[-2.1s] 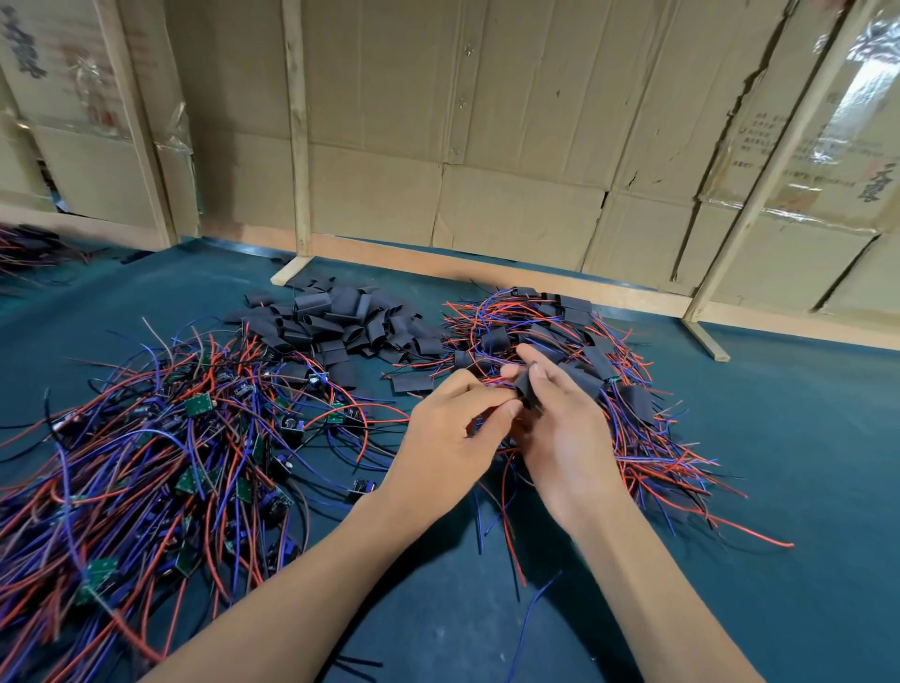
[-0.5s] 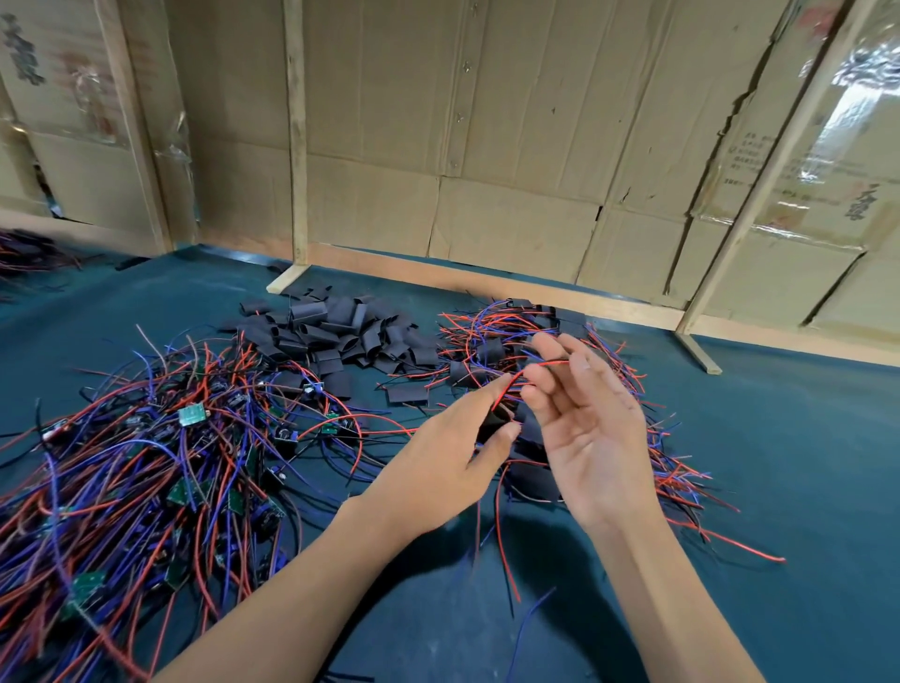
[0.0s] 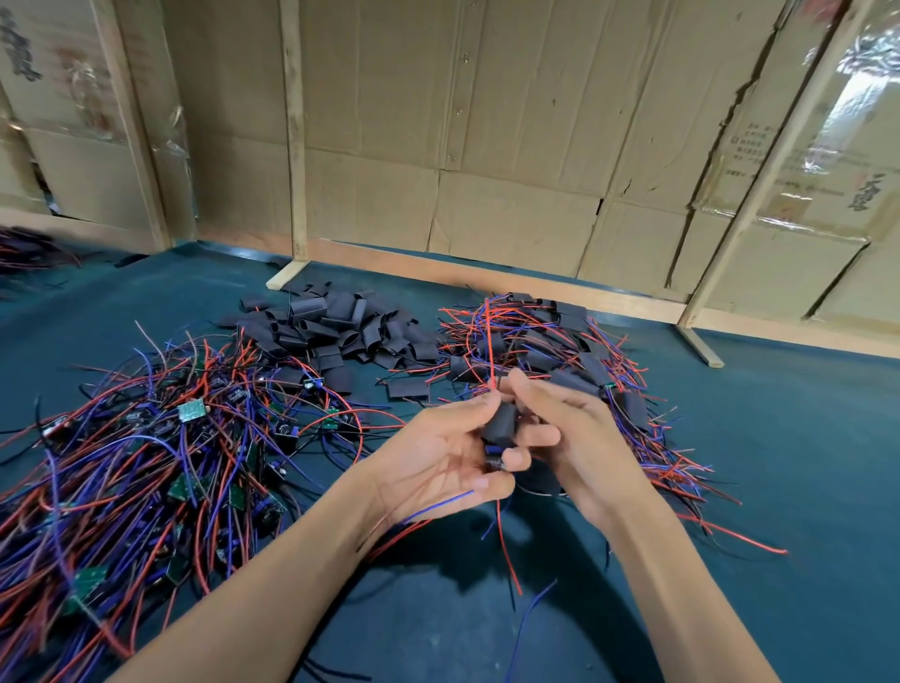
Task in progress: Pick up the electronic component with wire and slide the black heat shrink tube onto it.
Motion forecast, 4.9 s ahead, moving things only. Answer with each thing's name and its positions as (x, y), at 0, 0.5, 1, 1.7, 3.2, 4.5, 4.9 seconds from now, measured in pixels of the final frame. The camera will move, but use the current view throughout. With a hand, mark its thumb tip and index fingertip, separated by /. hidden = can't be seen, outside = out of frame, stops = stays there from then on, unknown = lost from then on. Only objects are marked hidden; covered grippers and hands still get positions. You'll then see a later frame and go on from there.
black heat shrink tube: (499, 424) (504, 424) (531, 410) (524, 417) (521, 424) (548, 410) hidden
small circuit board with wires: (494, 455) (500, 454) (524, 435) (520, 446) (513, 452) (539, 416) hidden
left hand: (511, 400)/(541, 400) (509, 397)/(541, 419) (524, 416)/(531, 435) (510, 397)/(548, 426) (519, 421)/(534, 414) (534, 405)/(524, 362) (427, 401)/(417, 376)
right hand: (512, 379)/(486, 391) (518, 388)/(509, 402) (536, 376)/(538, 394) (526, 377)/(530, 396) (516, 384)/(553, 422) (583, 361)/(592, 376) (694, 368)/(765, 369)

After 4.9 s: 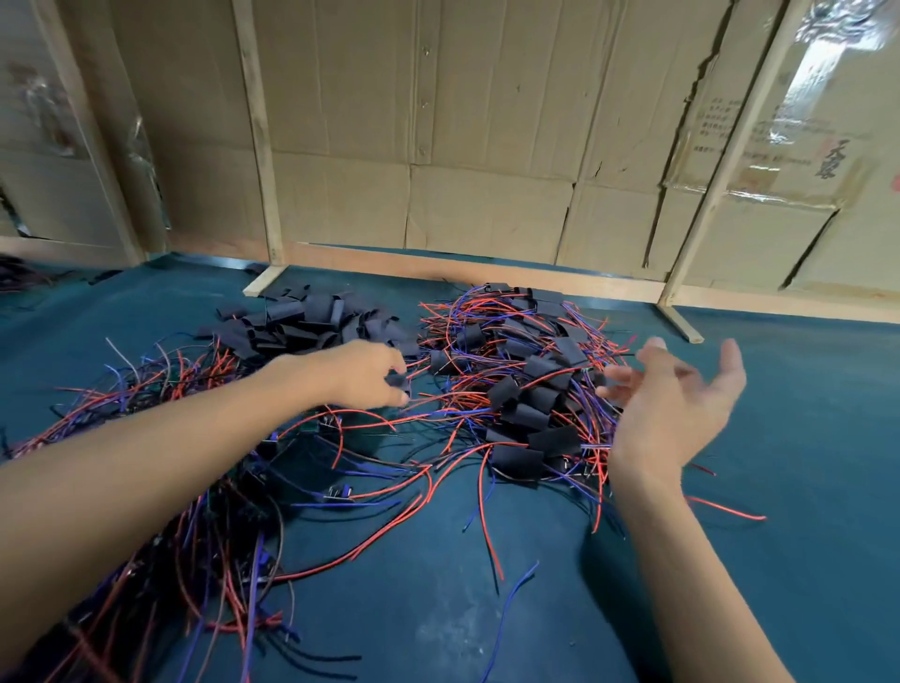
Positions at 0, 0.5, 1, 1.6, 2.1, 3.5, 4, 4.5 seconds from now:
black heat shrink tube: (397, 388) (416, 390) (434, 392) (467, 387) (520, 357) (542, 346) (541, 343) (556, 350)
small circuit board with wires: (339, 493) (339, 493) (346, 487) (355, 481) hidden (438, 466) (473, 482) (474, 498)
left hand: (407, 396)/(397, 373) (388, 391)/(377, 353) (448, 427)/(430, 408) (357, 510)/(341, 483) (392, 402)/(387, 391) (466, 390)/(493, 406) (519, 367)/(530, 390) (509, 376)/(531, 398)
right hand: (662, 345)/(731, 341) (496, 381)/(496, 355) (444, 393)/(425, 375) (474, 379)/(460, 374) (532, 352)/(512, 348) (556, 343)/(542, 350) (560, 340)/(547, 344) (570, 338)/(570, 349)

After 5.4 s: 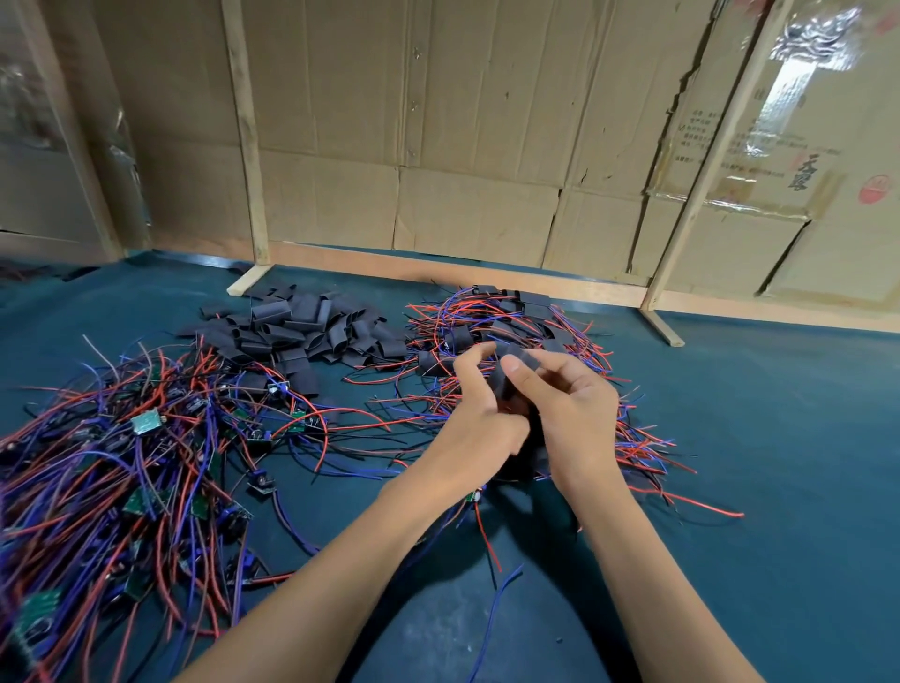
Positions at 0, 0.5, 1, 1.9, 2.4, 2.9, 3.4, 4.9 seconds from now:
black heat shrink tube: (512, 366) (550, 350) (499, 365) (518, 408) (520, 410) (518, 419) (522, 419) (545, 388)
small circuit board with wires: (475, 494) (470, 455) (477, 392) (502, 428) (503, 434) (499, 428) (503, 436) (545, 391)
left hand: (510, 435)/(503, 353) (473, 477)/(467, 489) (475, 405)/(473, 434) (502, 434)/(524, 476) (501, 439)/(522, 477) (492, 428)/(511, 471) (495, 435)/(498, 485) (359, 313)/(358, 317)
right hand: (509, 364)/(518, 360) (553, 342)/(561, 353) (505, 354)/(504, 374) (529, 332)/(500, 366) (602, 349)/(526, 373) (607, 351)/(529, 380) (608, 358)/(531, 389) (534, 390)/(572, 355)

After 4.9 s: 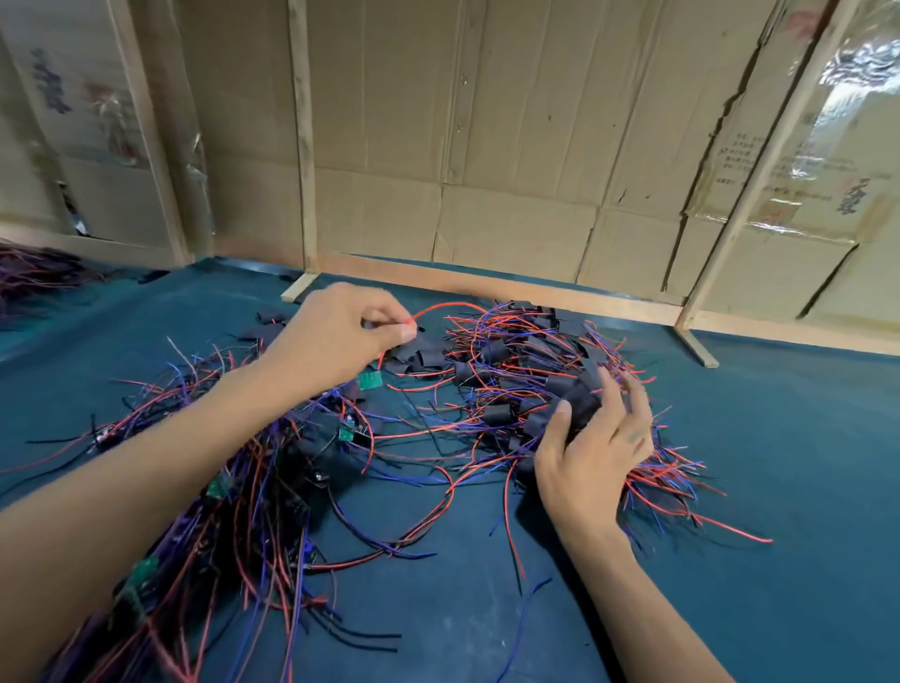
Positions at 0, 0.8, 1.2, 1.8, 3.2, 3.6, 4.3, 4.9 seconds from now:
small circuit board with wires: (370, 379) (449, 431) (472, 434) (457, 488) (469, 470) (496, 432) (466, 480) (489, 523)
left hand: (411, 329)/(410, 334) (437, 394)/(444, 397) (435, 433)/(429, 480) (417, 412)/(428, 414) (370, 398)/(353, 379) (383, 367)/(356, 342) (457, 362)/(461, 381) (471, 379)/(486, 386)
right hand: (569, 407)/(607, 376) (452, 445)/(448, 442) (467, 416)/(443, 440) (441, 486)/(431, 513) (453, 452)/(425, 470) (492, 411)/(455, 420) (452, 453)/(425, 478) (478, 416)/(447, 422)

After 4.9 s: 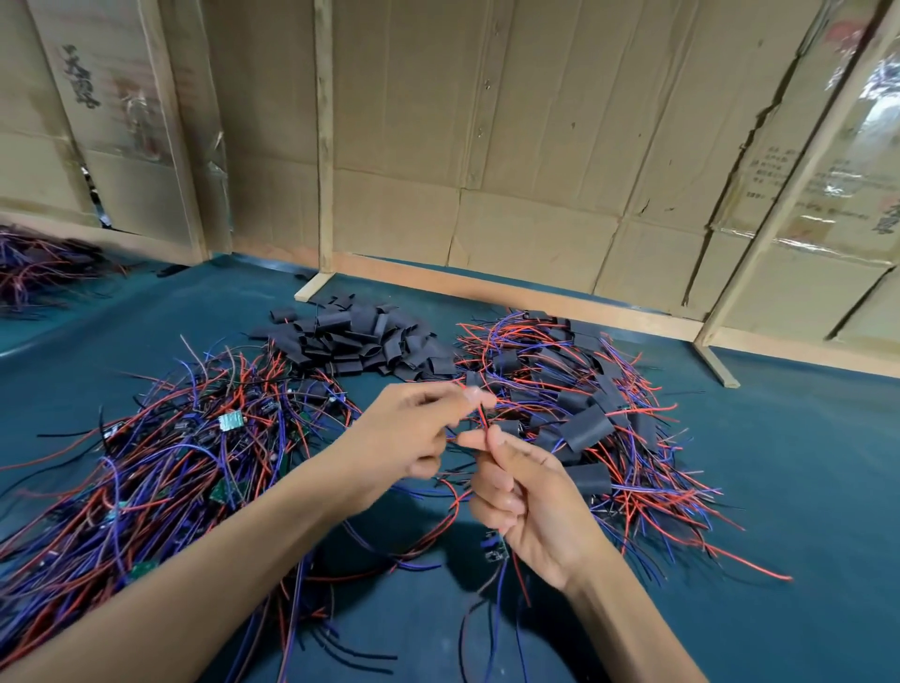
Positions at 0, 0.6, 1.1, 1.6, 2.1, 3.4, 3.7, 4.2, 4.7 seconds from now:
small circuit board with wires: (494, 546) (520, 540) (521, 545) (523, 559) (489, 559) (504, 521) (506, 497) (538, 447) hidden
black heat shrink tube: hidden (442, 414) (452, 416) (469, 437) (474, 453) (504, 480) (505, 480) (539, 436) (588, 433)
left hand: (481, 396)/(496, 402) (435, 386)/(457, 389) (445, 382)/(467, 389) (465, 395)/(471, 403) (492, 429)/(474, 417) (522, 359)/(540, 369) (507, 331)/(523, 338) (438, 337)/(440, 349) (393, 438)/(383, 412)
right hand: (486, 433)/(454, 438) (503, 442)/(477, 454) (482, 452)/(465, 476) (482, 465)/(476, 479) (479, 501)/(489, 439) (507, 458)/(461, 460) (501, 450)/(462, 461) (538, 421)/(517, 396) (610, 417)/(671, 391)

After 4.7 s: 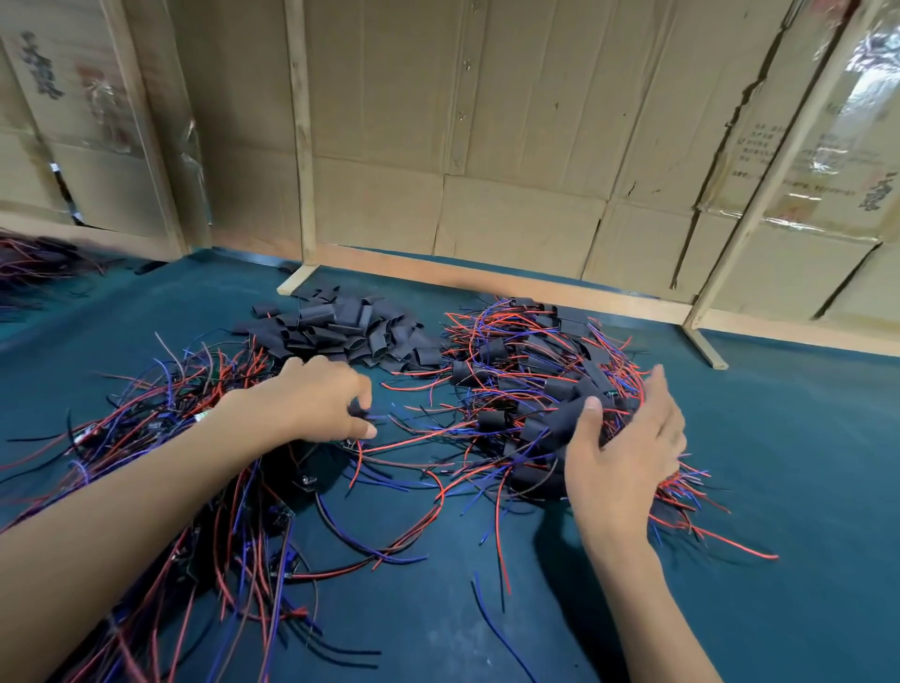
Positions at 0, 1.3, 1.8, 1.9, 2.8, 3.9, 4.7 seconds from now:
small circuit board with wires: hidden (433, 350) (456, 467) (466, 488) (522, 536) (512, 556) (501, 533)
black heat shrink tube: hidden hidden (363, 414) (363, 414) hidden (456, 384) (459, 410)
left hand: (378, 431)/(368, 405) (438, 333)/(454, 345) (459, 450)/(472, 460) (471, 471)/(484, 479) (386, 430)/(352, 403) (449, 384)/(451, 377) (475, 424)/(478, 399)
right hand: (596, 403)/(657, 375) (517, 418)/(505, 405) (493, 416)/(472, 432) (498, 416)/(471, 414) (518, 410)/(491, 406) (469, 442)/(457, 456) (474, 447)/(466, 417)

